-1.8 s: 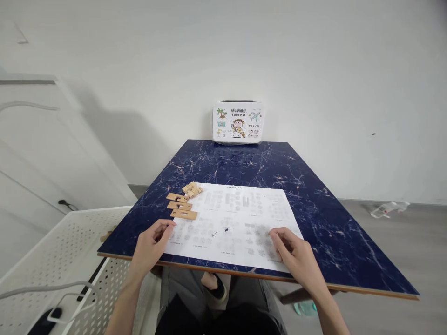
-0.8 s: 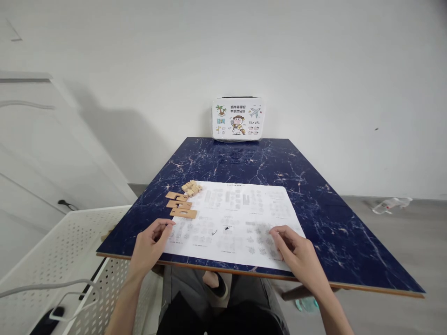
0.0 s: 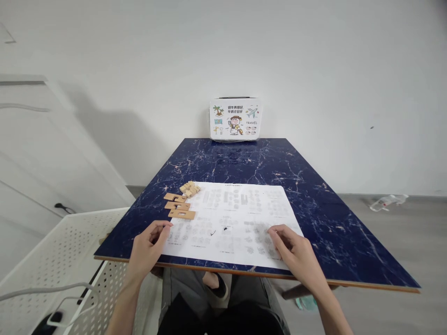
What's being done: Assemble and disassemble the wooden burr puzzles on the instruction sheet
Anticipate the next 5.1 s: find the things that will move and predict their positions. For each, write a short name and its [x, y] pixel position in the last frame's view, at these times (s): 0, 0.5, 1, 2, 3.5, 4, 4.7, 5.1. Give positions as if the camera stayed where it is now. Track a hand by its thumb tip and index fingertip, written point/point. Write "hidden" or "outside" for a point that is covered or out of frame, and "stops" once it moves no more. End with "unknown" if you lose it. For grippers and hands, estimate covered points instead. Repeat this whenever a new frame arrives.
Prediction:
notched wooden block marked 3: [193, 187] [193, 187] [193, 187] [221, 200] [260, 232] [247, 242] [245, 250] [244, 255]
pale notched wooden block: [185, 189] [185, 189] [185, 189] [216, 202] [234, 230] [235, 238] [235, 246] [236, 251]
left hand: [170, 228]/[171, 227] [170, 228]/[171, 227] [190, 201]/[186, 195] [227, 207]/[223, 195] [239, 243]/[233, 218] [240, 247]/[237, 222] [238, 254]/[237, 221] [241, 265]/[239, 226]
right hand: [271, 233]/[269, 239] [271, 233]/[269, 239] [271, 233]/[268, 239] [271, 231]/[269, 238] [262, 244]/[256, 221] [251, 250]/[234, 223] [254, 254]/[229, 237] [254, 254]/[231, 248]

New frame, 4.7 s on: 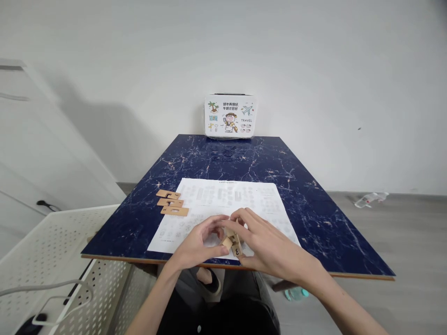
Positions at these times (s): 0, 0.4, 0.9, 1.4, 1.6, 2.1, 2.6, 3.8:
notched wooden block marked 3: [237, 246] [236, 251] [224, 252] [263, 218] [261, 223] [260, 230] [251, 254] [236, 234]
pale notched wooden block: [228, 242] [228, 247] [217, 252] [219, 229] [222, 222] [222, 219] [223, 215] [223, 215]
tan notched wooden block: [239, 230] [239, 230] [239, 230] [239, 230] [239, 230] [241, 229] [241, 257] [244, 233]
left hand: [230, 250]/[230, 217] [233, 261]/[232, 223] [214, 262]/[224, 220] [220, 242]/[216, 212] [226, 232]/[219, 206] [244, 246]/[245, 220] [244, 278]/[253, 249] [232, 232]/[245, 241]
right hand: [245, 250]/[221, 234] [246, 250]/[223, 245] [227, 267]/[209, 233] [260, 238]/[257, 207] [257, 237]/[258, 212] [256, 243]/[257, 219] [255, 270]/[230, 239] [232, 245]/[227, 220]

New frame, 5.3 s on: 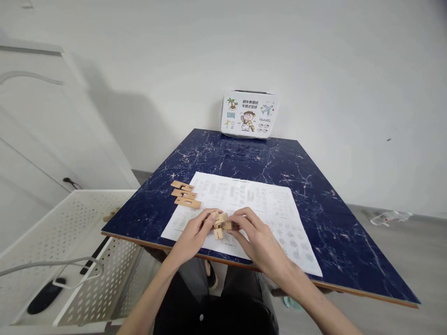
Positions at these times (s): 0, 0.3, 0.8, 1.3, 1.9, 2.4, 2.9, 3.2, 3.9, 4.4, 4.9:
notched wooden block marked 3: [219, 229] [219, 232] [221, 231] [225, 242] [225, 244] [221, 243] [260, 210] [286, 196] stops
pale notched wooden block: [219, 218] [221, 220] [213, 226] [215, 234] [215, 237] [220, 241] hidden hidden hidden hidden hidden
tan notched wooden block: [227, 225] [225, 227] [225, 227] [226, 237] [219, 241] [213, 243] hidden hidden hidden hidden hidden
flat notched wooden slat: [182, 186] [182, 186] [182, 186] [182, 186] [182, 186] [182, 186] [182, 186] [182, 186] [182, 186] [185, 186] [205, 193]
flat notched wooden slat: [184, 195] [184, 195] [184, 195] [184, 195] [184, 195] [184, 195] [184, 195] [184, 195] [184, 195] [187, 194] [200, 200]
flat wooden slat with closed slot: [188, 202] [188, 202] [188, 202] [188, 202] [188, 202] [188, 202] [188, 202] [188, 202] [188, 202] [190, 202] [203, 212]
left hand: [216, 215]/[223, 213] [218, 216]/[224, 212] [230, 246]/[227, 215] [231, 253]/[231, 229] [229, 255]/[231, 233] [227, 260]/[229, 227] [230, 250]/[227, 211] [228, 240]/[230, 221] [222, 229]/[225, 222] [185, 189]/[181, 176] [201, 202]/[198, 189]
right hand: [231, 228]/[225, 224] [236, 233]/[221, 222] [233, 231]/[222, 223] [230, 237]/[218, 232] [228, 244]/[215, 239] [229, 233]/[232, 245] [267, 206]/[269, 218] [292, 198]/[297, 202] [270, 225]/[269, 230] stops

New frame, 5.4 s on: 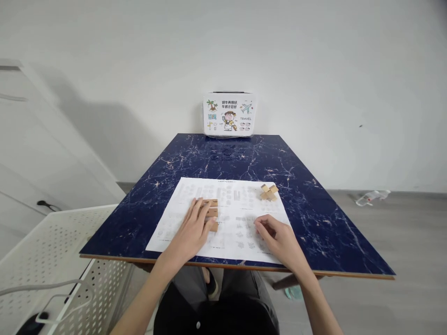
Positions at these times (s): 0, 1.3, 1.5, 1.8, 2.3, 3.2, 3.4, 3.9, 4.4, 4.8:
flat notched wooden slat: [208, 203] [208, 213] [205, 212] [203, 211] [206, 210] [204, 217] [202, 218] [202, 219] [206, 217] [204, 216]
flat notched wooden slat: [211, 213] [201, 228] stops
flat wooden slat with closed slot: [211, 226] [207, 239] [208, 239] [210, 239] [230, 209] [217, 210] [213, 212] [209, 212] [200, 218] [199, 216]
left hand: [212, 218]/[211, 203] [205, 217]/[205, 221] [201, 215]/[202, 220] [196, 211]/[199, 219] [197, 213]/[202, 219] [200, 217]/[200, 225] [201, 217]/[200, 226] [199, 218]/[199, 224] [199, 218]/[199, 219] [198, 217]/[195, 222]
right hand: [257, 223]/[257, 229] [217, 244]/[211, 236] [214, 246]/[211, 238] [219, 241]/[220, 244] [237, 216]/[230, 222] [226, 227]/[220, 207] [224, 230]/[218, 207] [222, 230]/[213, 206] [213, 234]/[202, 213] [214, 233]/[204, 211]

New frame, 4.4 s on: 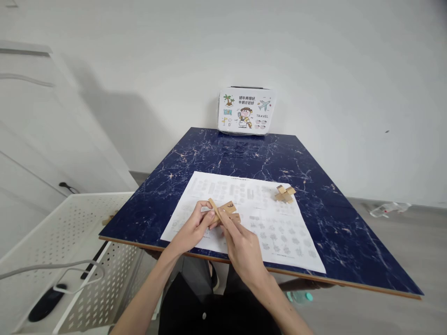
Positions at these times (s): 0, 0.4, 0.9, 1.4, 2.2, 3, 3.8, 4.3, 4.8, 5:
flat notched wooden slat: [223, 211] [223, 210] [223, 208] [220, 208] [223, 206] [216, 204] [217, 200] [218, 205] [221, 212] [234, 204]
flat notched wooden slat: [234, 219] [234, 219] [234, 219] [234, 219] [234, 219] [228, 221] [220, 216] [217, 218] [219, 214] [232, 205]
flat wooden slat with closed slot: [217, 211] [215, 209] [216, 207] [213, 208] [216, 209] [209, 208] [209, 202] [210, 207] [219, 217] [231, 207]
left hand: [215, 212]/[214, 213] [215, 211]/[211, 215] [214, 211]/[209, 215] [214, 210]/[212, 216] [213, 210]/[213, 212] [207, 205]/[208, 208] [210, 214]/[206, 223] [212, 218]/[203, 237] [214, 218]/[215, 237] [213, 214]/[213, 234]
right hand: [228, 228]/[218, 207] [228, 228]/[219, 205] [228, 230]/[219, 204] [226, 230]/[216, 204] [224, 225]/[216, 205] [233, 226]/[230, 220] [223, 221]/[223, 219] [225, 220]/[220, 221] [229, 216]/[224, 222] [243, 210]/[235, 213]

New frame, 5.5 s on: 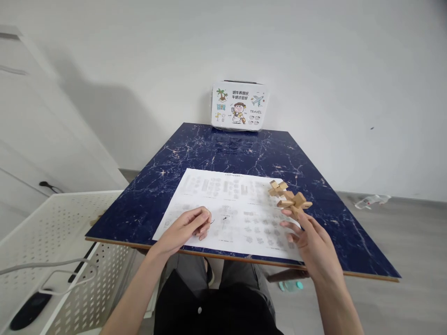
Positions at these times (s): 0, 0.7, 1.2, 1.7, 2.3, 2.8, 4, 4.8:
notched wooden block marked 3: [278, 189] [278, 189] [278, 189] [278, 189] [278, 189] [278, 189] [278, 189] [268, 181]
flat notched wooden slat: [295, 203] [304, 199] stops
right hand: [296, 213]/[290, 211] [285, 216]/[285, 203] [267, 216]/[262, 217] [266, 220]/[262, 223] [266, 220]/[262, 223] [266, 220]/[262, 223] [266, 209]/[266, 201] [266, 194]/[263, 185]

